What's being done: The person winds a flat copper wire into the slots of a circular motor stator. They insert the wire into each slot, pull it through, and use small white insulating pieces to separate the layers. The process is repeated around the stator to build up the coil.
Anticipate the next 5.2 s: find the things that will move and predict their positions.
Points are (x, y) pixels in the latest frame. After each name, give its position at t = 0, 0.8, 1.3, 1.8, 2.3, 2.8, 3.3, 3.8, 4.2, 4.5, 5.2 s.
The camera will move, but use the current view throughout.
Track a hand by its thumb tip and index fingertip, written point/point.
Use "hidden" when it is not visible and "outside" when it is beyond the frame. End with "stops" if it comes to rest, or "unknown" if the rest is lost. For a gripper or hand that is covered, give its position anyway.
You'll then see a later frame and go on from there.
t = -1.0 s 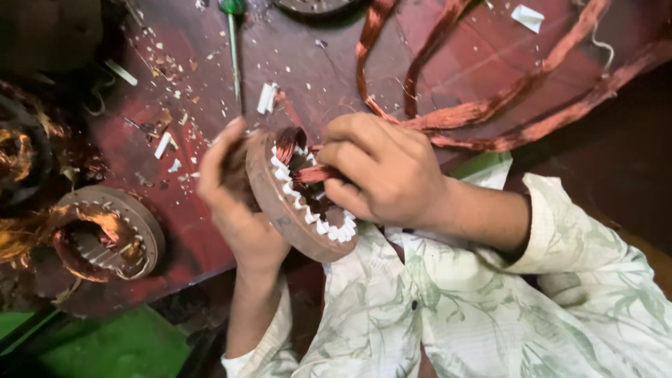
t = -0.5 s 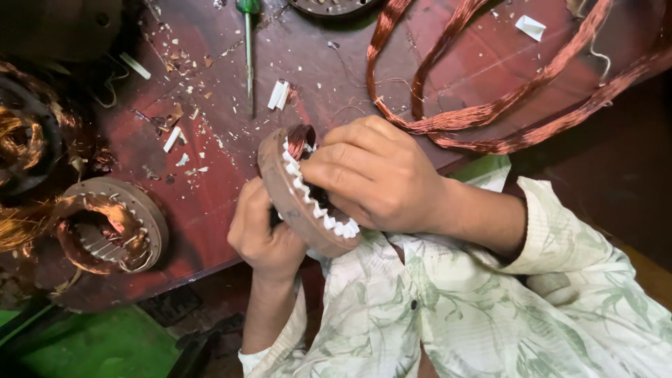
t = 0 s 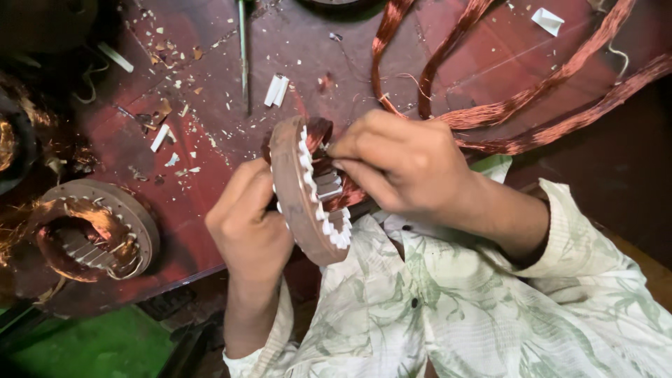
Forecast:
round stator with white slot liners: (308, 190) (303, 185) (310, 182) (303, 178) (296, 171) (306, 174) (297, 170) (299, 180) (303, 174) (299, 171) (293, 169)
copper wire coil: (344, 189) (344, 172) (347, 176) (337, 186) (331, 181) (331, 185) (326, 184) (325, 188) (325, 181) (324, 175) (324, 163)
left hand: (296, 187)/(284, 170) (298, 175)/(285, 158) (303, 176)/(292, 161) (295, 169)/(280, 155) (300, 159)/(284, 146) (296, 173)/(286, 148) (304, 166)/(291, 146) (294, 165)/(285, 151) (299, 170)/(289, 151) (299, 166)/(292, 149) (302, 164)/(291, 142)
right hand: (342, 162)/(338, 151) (376, 206)/(345, 172) (363, 194)/(367, 171) (328, 167)/(331, 148) (331, 148)/(337, 134) (329, 173)/(335, 154) (327, 169)/(330, 151) (327, 164)/(326, 148) (316, 187)/(315, 170) (322, 186)/(309, 159) (339, 157)/(332, 132)

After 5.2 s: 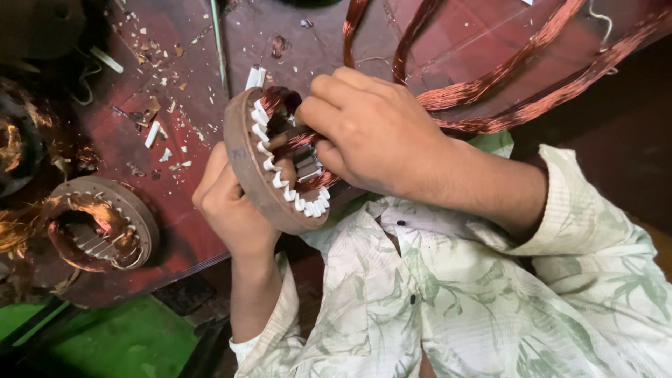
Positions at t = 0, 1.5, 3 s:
left hand: (286, 155)/(271, 133) (295, 160)/(267, 127) (300, 158)/(278, 124)
right hand: (323, 145)/(312, 119) (321, 147)/(311, 125) (309, 175)/(307, 153)

